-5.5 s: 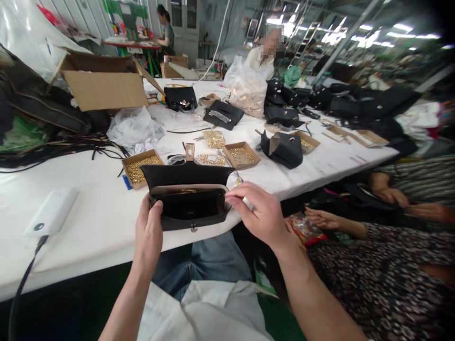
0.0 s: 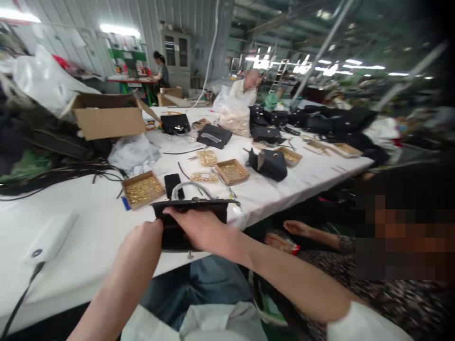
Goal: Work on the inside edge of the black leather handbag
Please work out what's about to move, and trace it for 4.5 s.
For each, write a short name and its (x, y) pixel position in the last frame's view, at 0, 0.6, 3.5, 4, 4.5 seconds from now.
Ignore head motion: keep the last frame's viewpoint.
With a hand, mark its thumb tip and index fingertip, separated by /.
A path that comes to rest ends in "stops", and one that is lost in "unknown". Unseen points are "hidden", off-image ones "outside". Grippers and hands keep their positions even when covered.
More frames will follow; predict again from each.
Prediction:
black leather handbag with gold clasp: (192, 224) (193, 227) hidden hidden (200, 276)
right hand: (183, 225)/(164, 212) (213, 225)/(210, 225) unknown

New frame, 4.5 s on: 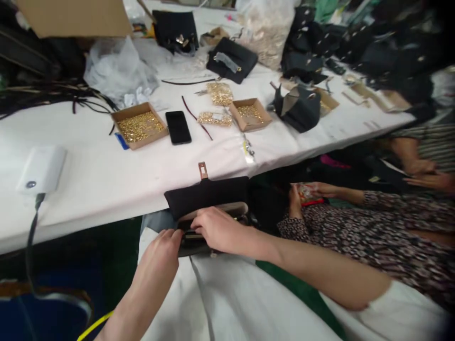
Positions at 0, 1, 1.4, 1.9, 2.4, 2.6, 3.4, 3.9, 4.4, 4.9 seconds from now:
black leather handbag with gold clasp: (208, 214) (202, 221) (203, 223) (221, 217) (224, 221) (227, 226) (232, 235) (232, 234) (233, 232) (231, 238)
left hand: (172, 241)/(183, 241) (177, 249)/(172, 237) (178, 247)/(180, 232) (183, 242)/(195, 229) (184, 236)/(191, 220) (186, 235)/(190, 222) stops

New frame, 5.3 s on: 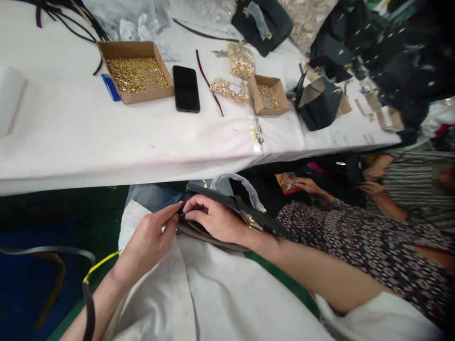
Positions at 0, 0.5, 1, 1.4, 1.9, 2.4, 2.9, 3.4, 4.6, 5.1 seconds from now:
black leather handbag with gold clasp: (227, 218) (232, 211) (238, 212) (237, 212) (234, 213) (241, 217) stops
left hand: (180, 214)/(186, 201) (187, 210)/(195, 198) (192, 211)/(202, 200) (193, 214)/(206, 199) (192, 212)/(201, 201) (193, 210)/(200, 203) (199, 208)/(203, 201) (199, 206)/(202, 202) (200, 207)/(207, 202) (198, 211)/(206, 203)
right hand: (187, 215)/(185, 214) (196, 210)/(194, 206) (207, 207)/(202, 208) (214, 209)/(200, 208) (207, 207)/(204, 208) (204, 207)/(203, 208) (210, 211)/(206, 209) (211, 206)/(205, 208) (211, 204)/(205, 206) (209, 208)/(206, 209)

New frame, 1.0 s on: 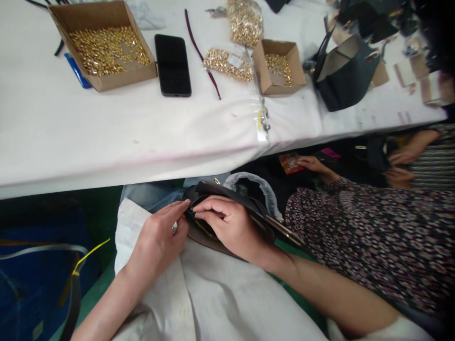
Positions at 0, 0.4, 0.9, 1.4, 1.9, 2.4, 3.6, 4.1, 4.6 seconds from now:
black leather handbag with gold clasp: (235, 216) (233, 216) (230, 216) (238, 221) (243, 224) (245, 222) (241, 222) (242, 221) (234, 213)
left hand: (183, 215)/(195, 201) (185, 217)/(199, 201) (184, 214)/(194, 202) (185, 212)/(194, 203) (191, 210)/(197, 202) (192, 208)/(196, 202) (192, 209)/(201, 203) (191, 213)/(200, 203) (190, 220)/(203, 206)
right hand: (199, 211)/(192, 213) (206, 213)/(190, 214) (199, 210)/(196, 211) (197, 209)/(196, 210) (203, 214)/(199, 211) (203, 210)/(197, 211) (205, 206)/(198, 208) stops

